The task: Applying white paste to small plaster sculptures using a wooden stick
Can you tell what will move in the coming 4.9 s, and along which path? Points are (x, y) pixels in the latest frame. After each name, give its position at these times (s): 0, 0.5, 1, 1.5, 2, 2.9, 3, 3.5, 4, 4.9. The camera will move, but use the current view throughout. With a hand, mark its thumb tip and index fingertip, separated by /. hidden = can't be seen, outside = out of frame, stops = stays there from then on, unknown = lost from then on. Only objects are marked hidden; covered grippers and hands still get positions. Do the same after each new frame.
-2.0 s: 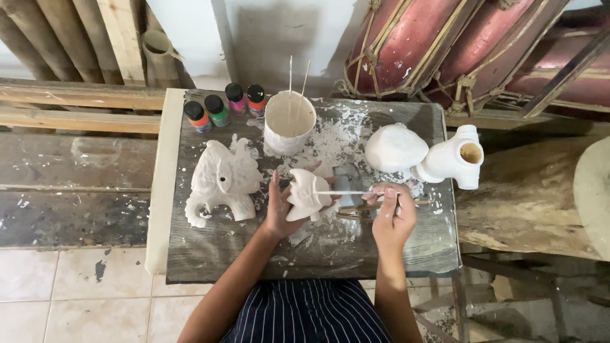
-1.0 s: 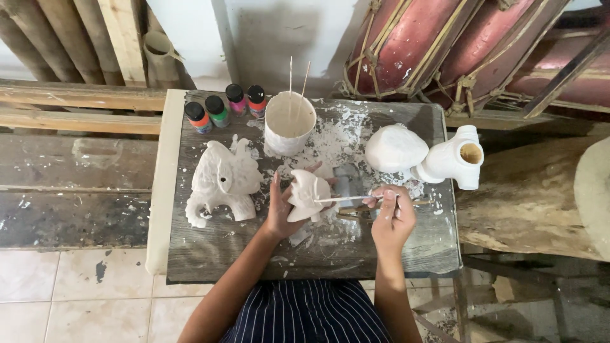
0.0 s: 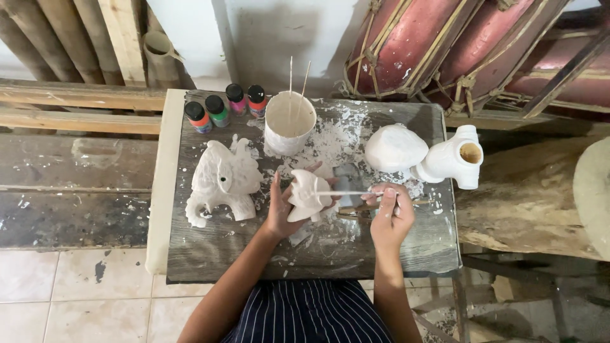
thin paste-coated wooden stick: (354, 193) (353, 183) (356, 197) (351, 199) (363, 191) hidden hidden hidden (334, 124) (345, 192)
left hand: (274, 172)/(312, 167) (275, 171)/(315, 165) (276, 175)/(313, 168) (276, 174)/(319, 164) (276, 172)/(318, 164) (279, 174)/(318, 172) (274, 176)/(302, 177) (282, 173)/(313, 176) (281, 172)/(318, 166) (281, 171)/(319, 163)
right hand: (395, 188)/(374, 193) (397, 187)/(379, 188) (390, 190)/(372, 195) (389, 191)/(370, 198) (408, 191)/(386, 193) (291, 117)/(283, 114) (285, 121)/(287, 125) (289, 113)/(287, 113) (374, 114)/(356, 118) (382, 182)/(365, 189)

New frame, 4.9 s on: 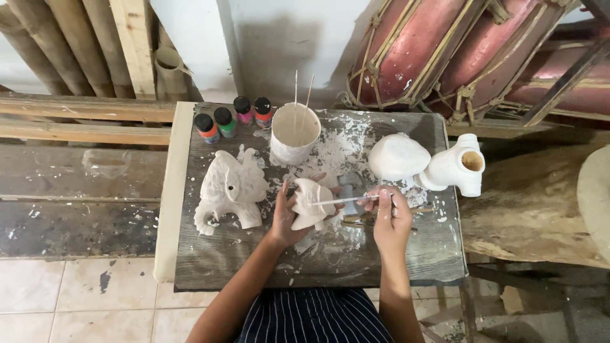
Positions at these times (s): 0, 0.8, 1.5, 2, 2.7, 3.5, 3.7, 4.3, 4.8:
thin paste-coated wooden stick: (351, 199) (354, 191) (354, 194) (350, 209) (351, 193) (351, 189) (350, 204) (356, 212) (361, 196)
right hand: (387, 189)/(370, 196) (392, 190)/(373, 192) (393, 191)/(374, 195) (385, 195)/(367, 203) (389, 191)/(370, 195) (392, 193)/(371, 194) (387, 195)/(367, 200) (391, 197)/(373, 206) (402, 195)/(381, 198)

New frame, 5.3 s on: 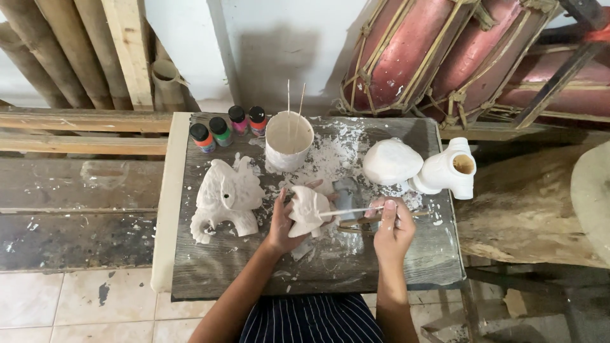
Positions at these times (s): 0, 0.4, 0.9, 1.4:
thin paste-coated wooden stick: (358, 210) (356, 201) (352, 209) (347, 214)
right hand: (393, 200)/(372, 208) (397, 199)/(376, 204) (391, 200)/(369, 207) (378, 195)/(363, 205)

